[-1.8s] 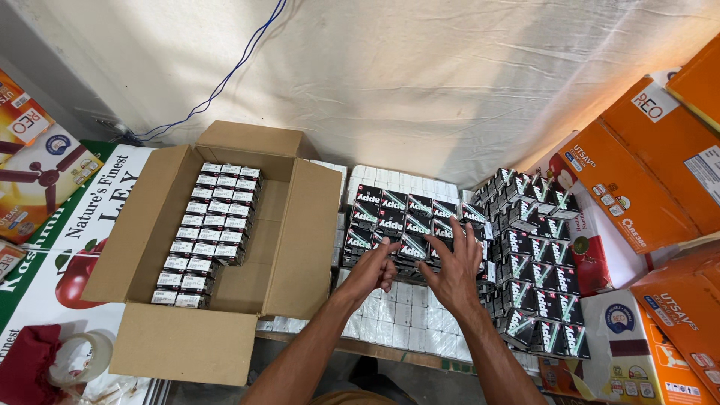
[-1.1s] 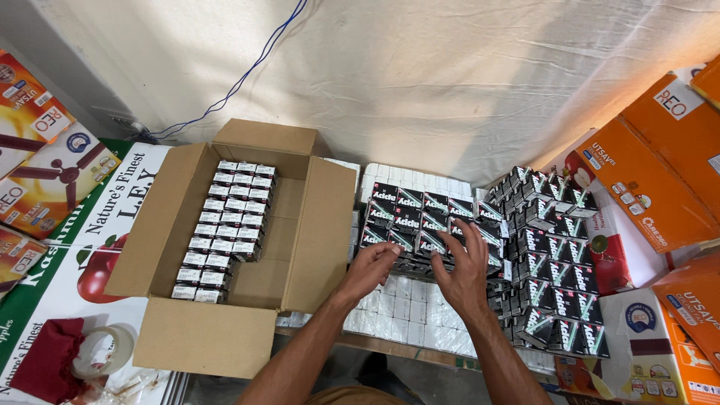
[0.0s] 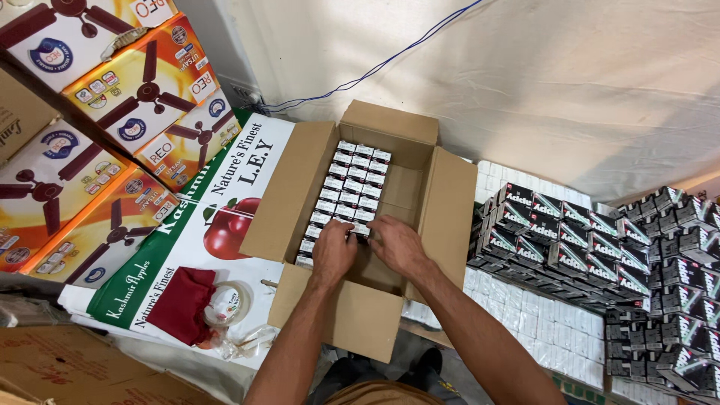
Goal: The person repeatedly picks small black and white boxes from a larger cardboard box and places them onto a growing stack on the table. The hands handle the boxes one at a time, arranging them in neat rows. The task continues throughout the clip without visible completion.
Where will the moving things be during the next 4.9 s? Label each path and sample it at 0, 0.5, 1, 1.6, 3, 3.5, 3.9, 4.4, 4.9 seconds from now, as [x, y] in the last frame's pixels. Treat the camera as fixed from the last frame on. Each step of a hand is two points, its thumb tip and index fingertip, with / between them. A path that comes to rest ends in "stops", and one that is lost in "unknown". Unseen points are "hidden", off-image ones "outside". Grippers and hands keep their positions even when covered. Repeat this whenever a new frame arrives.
small black and white Adda box: [360, 231] [360, 233] [373, 227] [407, 222] [536, 246] [532, 247] [538, 248] stops
left hand: [352, 235]/[353, 229] [354, 246]/[357, 227] [372, 243]/[364, 217] [410, 241]/[403, 205] [528, 265]/[527, 245] [520, 263]/[520, 245] [498, 254]/[499, 236] [415, 241]/[413, 228] [354, 221]/[360, 230]
right hand: [373, 241]/[369, 228] [364, 245]/[370, 231] [367, 236]/[377, 222] [411, 239]/[416, 211] [547, 260]/[551, 248] [548, 264]/[553, 247] [537, 253]/[536, 240] [426, 242]/[420, 232] [375, 231]/[372, 217]

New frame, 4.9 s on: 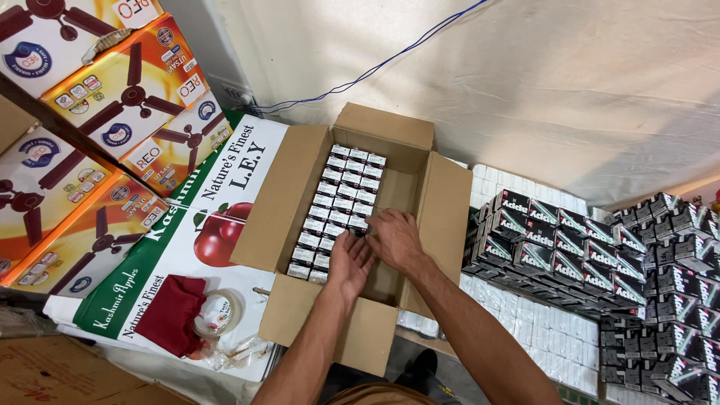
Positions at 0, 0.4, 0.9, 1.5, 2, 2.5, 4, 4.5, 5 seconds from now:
small black and white Adda box: [358, 223] [358, 223] [361, 226] [363, 223] [427, 236] [506, 242] stops
left hand: [348, 228]/[354, 236] [343, 223]/[354, 235] [343, 225]/[355, 235] [358, 227]/[355, 228] [409, 229]/[423, 237] [488, 235]/[489, 231] [464, 228]/[467, 220] [380, 227]/[379, 213] [353, 207]/[355, 216]
right hand: [369, 238]/[366, 224] [366, 236]/[361, 221] [367, 240]/[368, 227] [365, 236]/[368, 215] [429, 256]/[436, 223] [499, 257]/[510, 230] [499, 243]/[497, 227] [405, 236]/[399, 223] [372, 219]/[369, 205]

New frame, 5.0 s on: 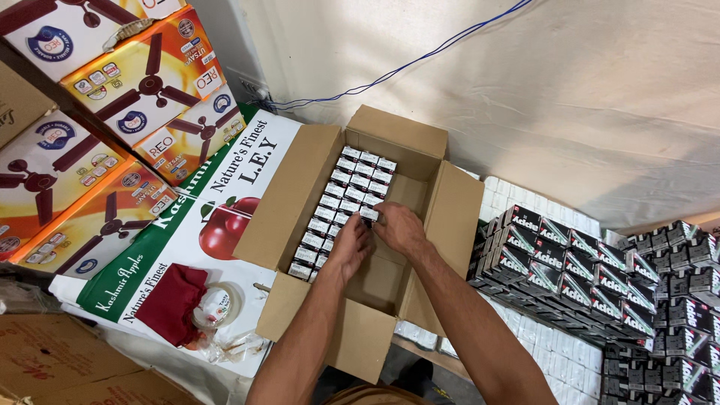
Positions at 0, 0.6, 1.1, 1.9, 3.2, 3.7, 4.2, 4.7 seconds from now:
small black and white Adda box: [369, 214] [367, 214] [372, 217] [430, 232] [680, 274] [572, 222] [537, 212] [539, 213]
left hand: [358, 210]/[359, 219] [356, 209]/[359, 222] [366, 218]/[367, 223] [421, 220]/[422, 231] [638, 231]/[631, 229] [549, 187]/[544, 189] [521, 185]/[521, 193] [501, 190]/[504, 192]
right hand: [376, 224]/[374, 209] [371, 227]/[375, 213] [372, 223]/[379, 213] [434, 252]/[441, 213] [687, 300]/[708, 269] [577, 240]/[583, 209] [538, 227]/[542, 200] [544, 217]/[548, 197]

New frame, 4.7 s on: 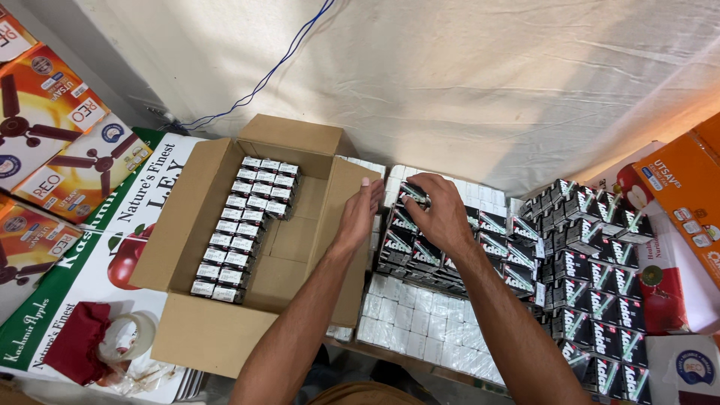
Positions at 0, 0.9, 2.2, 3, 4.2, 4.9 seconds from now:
small black and white Adda box: [276, 209] [277, 208] [362, 221] [405, 215] stops
left hand: [364, 178]/[381, 180] [261, 209]/[276, 213] [341, 212]/[360, 226] [369, 207]/[383, 204] [324, 202]/[341, 198] [244, 201]/[272, 206]
right hand: [404, 198]/[407, 179] [279, 217]/[280, 204] [352, 240]/[355, 205] [405, 228]/[405, 198] [363, 212]/[351, 195] [284, 210]/[286, 194]

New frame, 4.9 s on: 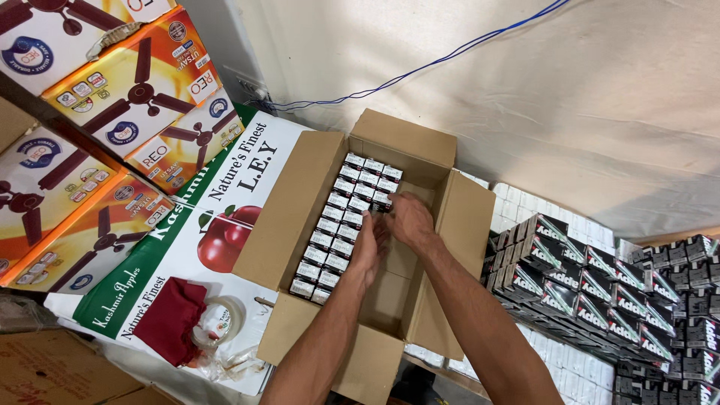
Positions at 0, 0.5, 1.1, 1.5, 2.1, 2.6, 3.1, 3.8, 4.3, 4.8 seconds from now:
small black and white Adda box: [381, 199] [383, 208] [393, 216] [454, 250] [620, 253] [585, 241] [591, 245] stops
left hand: [364, 207]/[380, 212] [372, 209]/[382, 217] [386, 211]/[389, 220] [434, 230]/[456, 241] [549, 234]/[542, 215] [541, 222]/[523, 205] [551, 226]/[533, 207] [552, 224]/[533, 206] [479, 218]/[480, 214] [392, 218]/[390, 214]
right hand: [388, 216]/[388, 199] [384, 220]/[392, 215] [401, 231]/[405, 217] [462, 278]/[472, 238] [618, 270]/[634, 239] [587, 257]/[594, 226] [589, 262]/[596, 227] [605, 252]/[606, 224] [569, 233]/[569, 218] [407, 215]/[407, 198]

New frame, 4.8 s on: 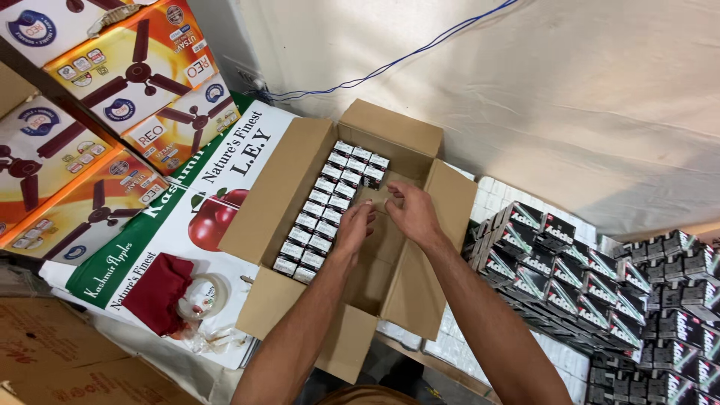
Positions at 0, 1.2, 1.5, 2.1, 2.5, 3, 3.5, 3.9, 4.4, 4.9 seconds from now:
small black and white Adda box: [374, 175] [391, 191] [440, 221] [565, 264] [551, 257] stops
left hand: [371, 203]/[372, 200] [382, 187]/[381, 185] [430, 207]/[435, 212] [525, 228]/[508, 204] [521, 230]/[508, 207] [528, 241]/[512, 209] [534, 235]/[511, 205] [528, 230]/[509, 207] [519, 226]/[504, 204] [442, 206]/[444, 196]
right hand: [387, 202]/[388, 185] [386, 206]/[402, 190] [446, 242]/[464, 212] [568, 275]/[579, 253] [547, 269]/[561, 250] [536, 267]/[562, 212] [529, 265]/[551, 213] [542, 253]/[557, 215] [559, 244]/[569, 211] [493, 211]/[496, 189]

